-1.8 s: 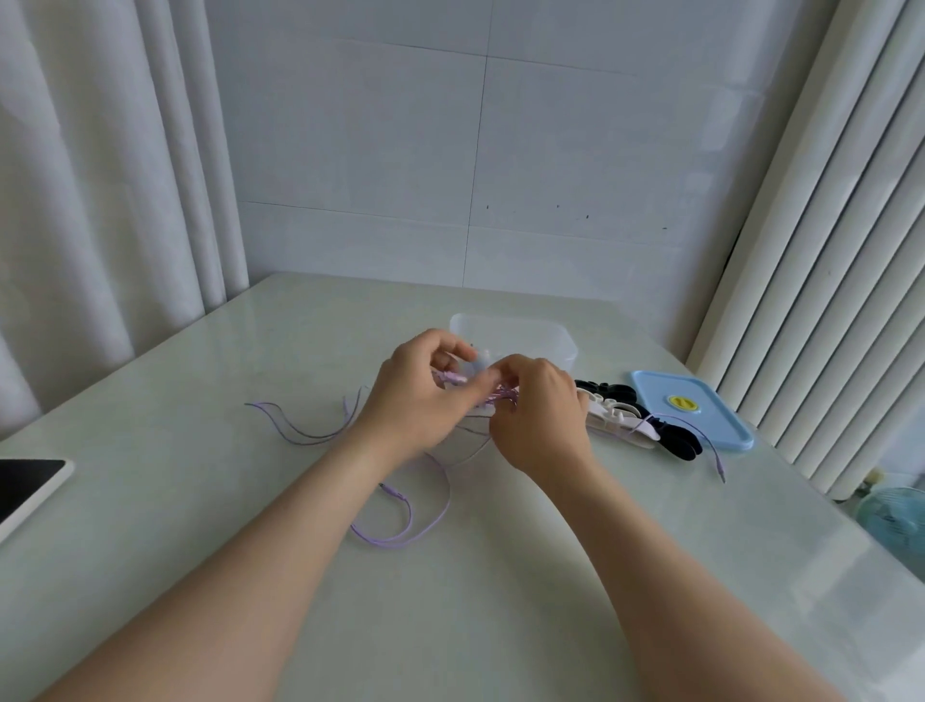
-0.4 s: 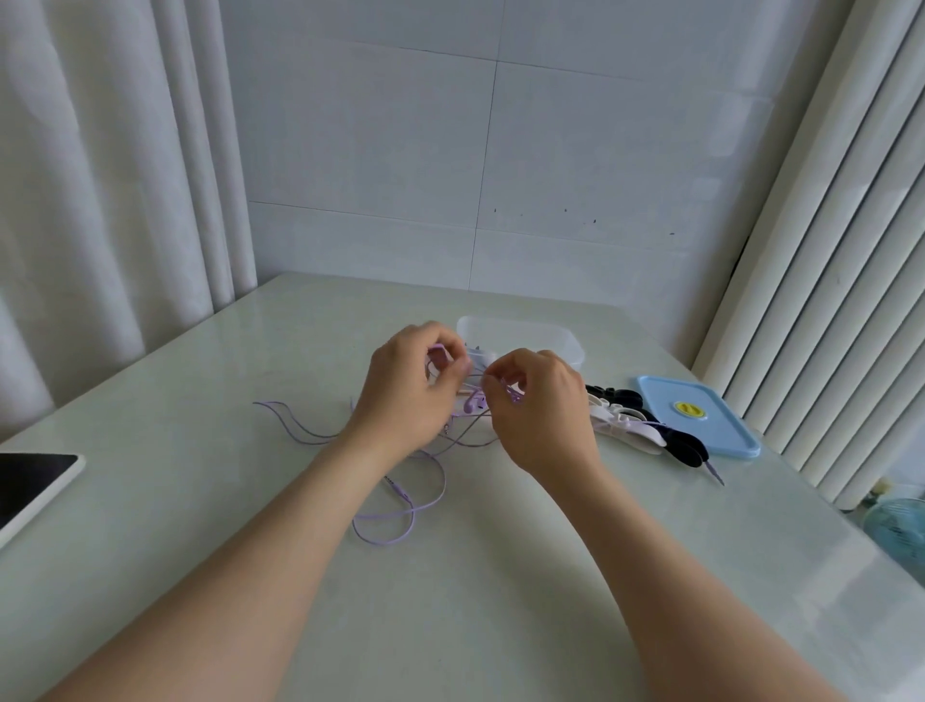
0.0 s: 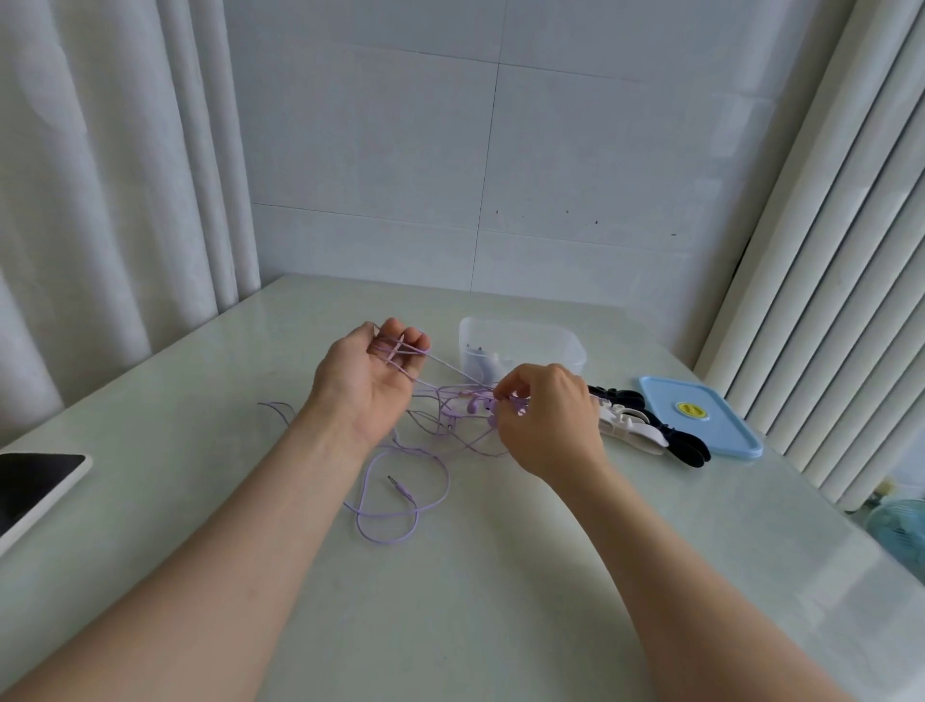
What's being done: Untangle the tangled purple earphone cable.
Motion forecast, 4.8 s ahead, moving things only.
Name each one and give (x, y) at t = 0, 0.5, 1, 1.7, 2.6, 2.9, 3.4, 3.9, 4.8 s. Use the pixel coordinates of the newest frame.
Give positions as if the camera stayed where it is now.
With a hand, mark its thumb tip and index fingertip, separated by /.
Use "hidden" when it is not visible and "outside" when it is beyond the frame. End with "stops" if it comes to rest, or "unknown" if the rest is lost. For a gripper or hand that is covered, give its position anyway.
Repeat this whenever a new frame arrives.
purple earphone cable: (465, 404) (484, 406) (468, 408) (523, 410) (582, 420) (574, 420) (481, 420) (508, 417) (477, 418)
left hand: (379, 332)/(383, 331) (500, 378)/(485, 383) (377, 334)/(369, 332) (417, 372)/(406, 399) (364, 330)/(376, 300) (354, 317)/(374, 301) (428, 322)/(416, 356) (444, 428)/(434, 434) (378, 317)/(391, 324)
right hand: (503, 399)/(497, 396) (501, 366)/(502, 381) (516, 406)/(502, 386) (582, 350)/(575, 343) (458, 372)/(455, 339) (432, 402)/(435, 394) (534, 355)/(507, 369) (556, 354)/(568, 394) (468, 405)/(474, 418)

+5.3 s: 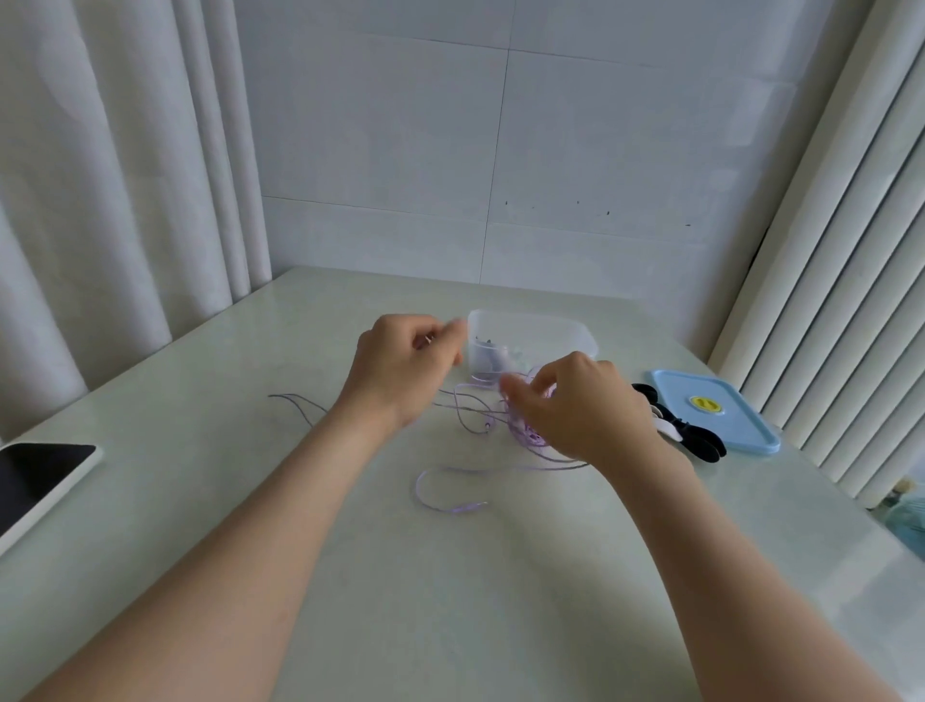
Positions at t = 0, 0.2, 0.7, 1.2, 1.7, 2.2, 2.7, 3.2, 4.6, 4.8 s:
purple earphone cable: (512, 417) (504, 408) (492, 391) (495, 387) (457, 397) (459, 419) (460, 412) (471, 407) (468, 414) (475, 383)
left hand: (459, 325)/(454, 366) (476, 397)/(469, 402) (473, 370)/(462, 371) (462, 332)/(476, 339) (420, 338)/(418, 363) (455, 336)/(451, 364) (454, 316)/(466, 361) (478, 355)/(468, 372) (477, 362)/(479, 362) (457, 326)/(454, 334)
right hand: (511, 377)/(540, 410) (484, 408)/(532, 410) (499, 375)/(508, 377) (578, 367)/(545, 351) (635, 364)/(643, 332) (460, 374)/(468, 376) (475, 374)/(475, 379) (496, 347)/(502, 365) (477, 366)/(493, 394) (521, 385)/(515, 400)

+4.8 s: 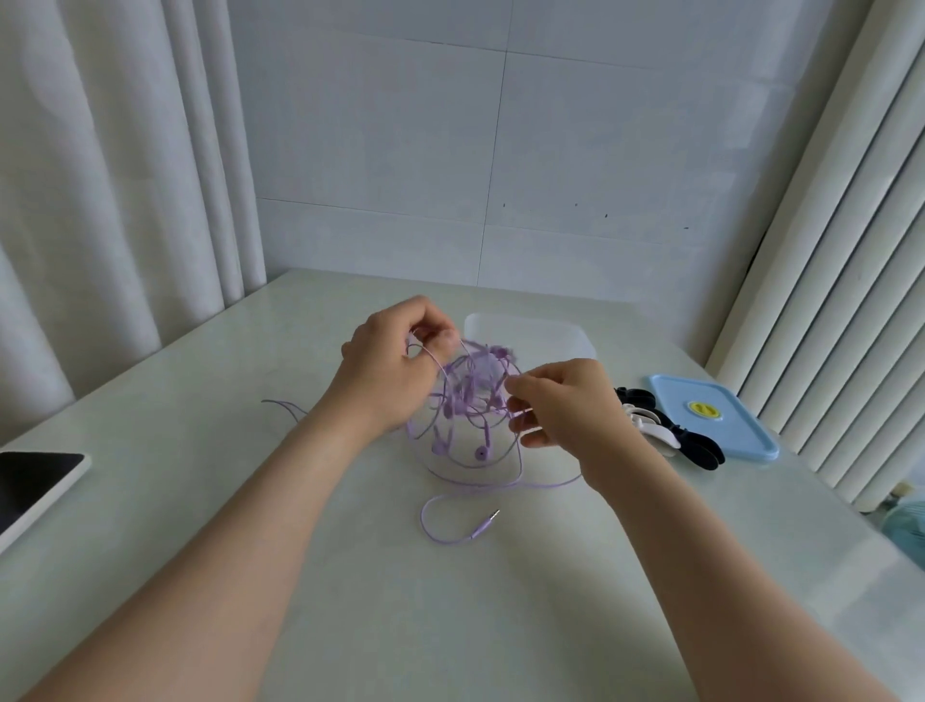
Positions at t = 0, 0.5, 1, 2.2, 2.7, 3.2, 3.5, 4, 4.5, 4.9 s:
purple earphone cable: (471, 391) (465, 397) (473, 415) (492, 393) (481, 395) (483, 399) (482, 398) (493, 401) (483, 406) (493, 407)
left hand: (453, 334)/(450, 342) (467, 337)/(468, 344) (448, 316)/(440, 326) (481, 354)/(484, 360) (469, 346)/(481, 355) (466, 338)/(481, 347) (478, 353)/(474, 346) (498, 358)/(478, 349) (450, 339)/(467, 349) (431, 325)/(442, 330)
right hand: (518, 392)/(511, 408) (497, 371)/(474, 328) (481, 367)/(474, 380) (523, 350)/(514, 370) (522, 370)/(498, 361) (499, 362)/(501, 363) (506, 365)/(498, 353) (522, 357)/(502, 353) (508, 383)/(488, 364) (497, 362)/(503, 356)

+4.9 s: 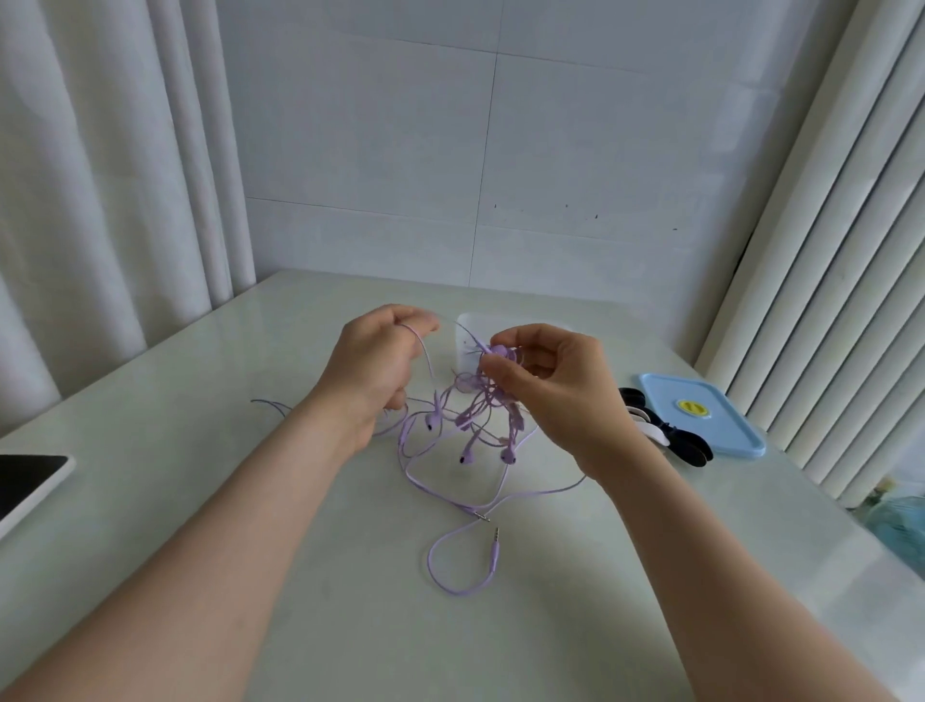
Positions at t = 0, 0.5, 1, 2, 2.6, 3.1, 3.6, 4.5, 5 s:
purple earphone cable: (484, 405) (488, 413) (491, 427) (530, 416) (486, 464) (510, 434) (490, 461) (485, 465) (512, 450)
left hand: (422, 324)/(433, 329) (470, 352)/(481, 369) (397, 287)/(408, 300) (425, 378)/(427, 387) (423, 334)/(445, 330) (408, 334)/(417, 315) (449, 356)/(452, 323) (454, 335)/(473, 355) (467, 370)/(479, 361)
right hand: (488, 361)/(494, 354) (496, 328)/(499, 383) (534, 378)/(549, 371) (620, 306)/(602, 310) (490, 377)/(505, 396) (558, 314)/(534, 318) (498, 361)/(474, 310) (492, 349)/(481, 286) (557, 384)/(560, 385)

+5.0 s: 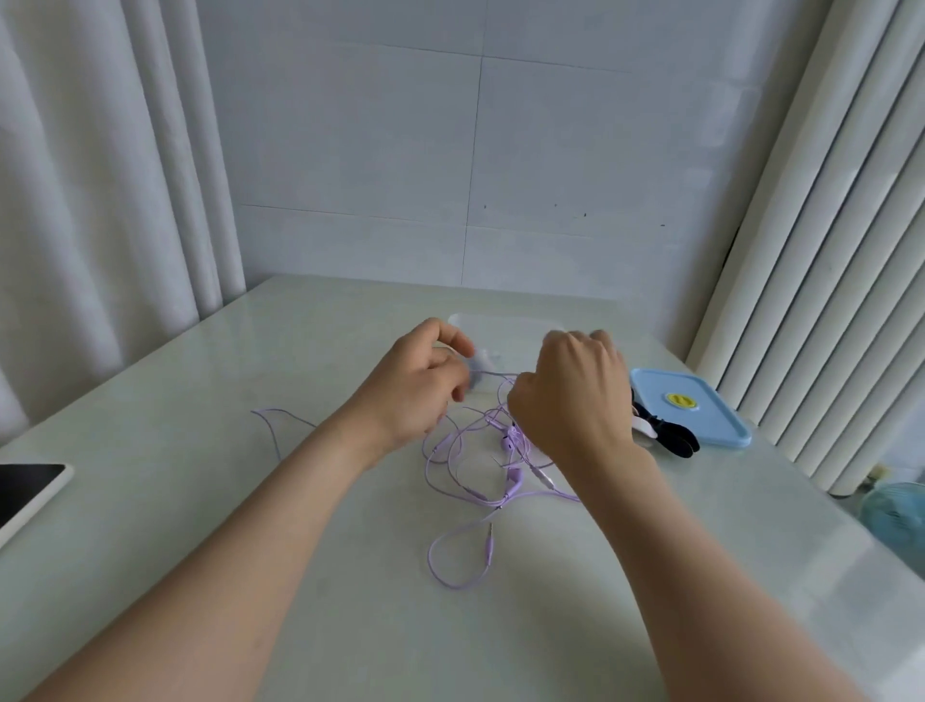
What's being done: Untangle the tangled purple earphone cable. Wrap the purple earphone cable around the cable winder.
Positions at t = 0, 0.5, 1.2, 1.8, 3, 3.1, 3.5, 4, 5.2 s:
purple earphone cable: (500, 446) (519, 433) (582, 448) (567, 429) (499, 441) stops
black cable winder: hidden hidden (648, 389) (630, 287) (485, 332) (481, 336) (475, 337) (479, 345) (497, 378)
left hand: (454, 369)/(466, 359) (477, 323)/(507, 317) (585, 382)/(601, 392) (613, 296)/(605, 293) (474, 326)/(496, 331) (475, 318)/(484, 341) (468, 332)/(488, 334) (472, 341)/(487, 334) (500, 365)/(495, 368)
right hand: (543, 380)/(546, 381) (551, 325)/(554, 351) (707, 350)/(689, 361) (673, 306)/(659, 307) (490, 343)/(491, 343) (489, 340)/(496, 344) (501, 342)/(496, 346) (506, 350)/(502, 357) (519, 338)/(510, 355)

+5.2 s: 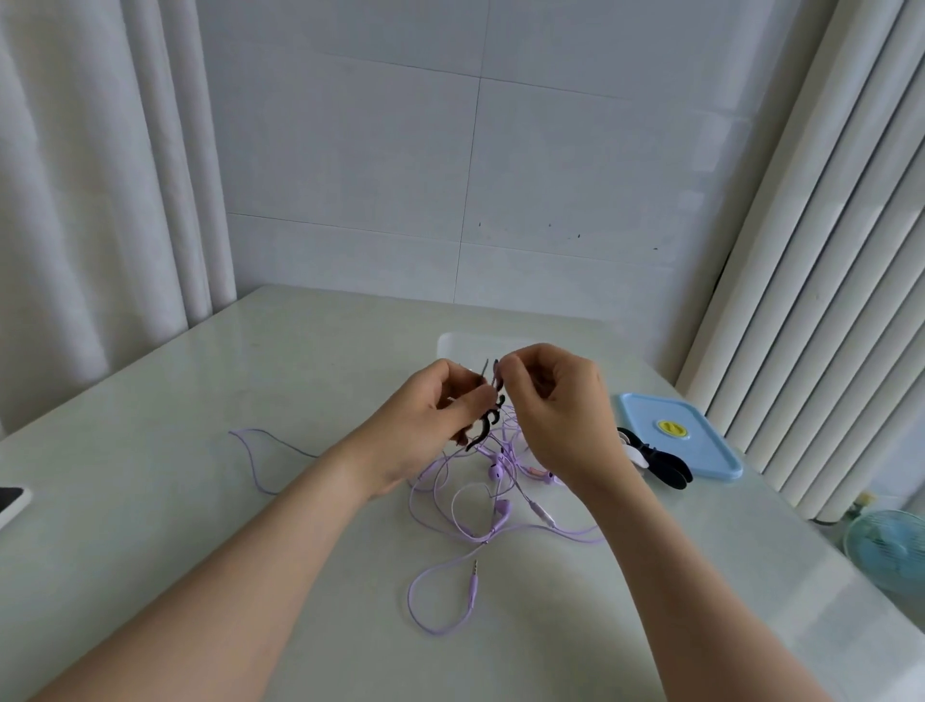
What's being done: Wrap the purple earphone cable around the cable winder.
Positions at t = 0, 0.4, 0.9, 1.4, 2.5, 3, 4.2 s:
purple earphone cable: (494, 469) (513, 465) (492, 472) (490, 470) (478, 481) (495, 466) (495, 459)
black cable winder: (487, 410) (509, 417) (460, 362) (465, 397) (444, 367) (487, 410) (494, 395)
left hand: (490, 392)/(485, 394) (497, 415)/(515, 402) (447, 360)/(463, 356) (461, 380)/(471, 375) (437, 358)/(437, 350) (488, 413)/(496, 397) (484, 391)/(501, 373)
right hand: (511, 365)/(501, 382) (541, 356)/(542, 360) (498, 395)/(487, 419) (504, 369)/(496, 393) (470, 411)/(473, 436) (521, 362)/(521, 365) (532, 356)/(532, 356)

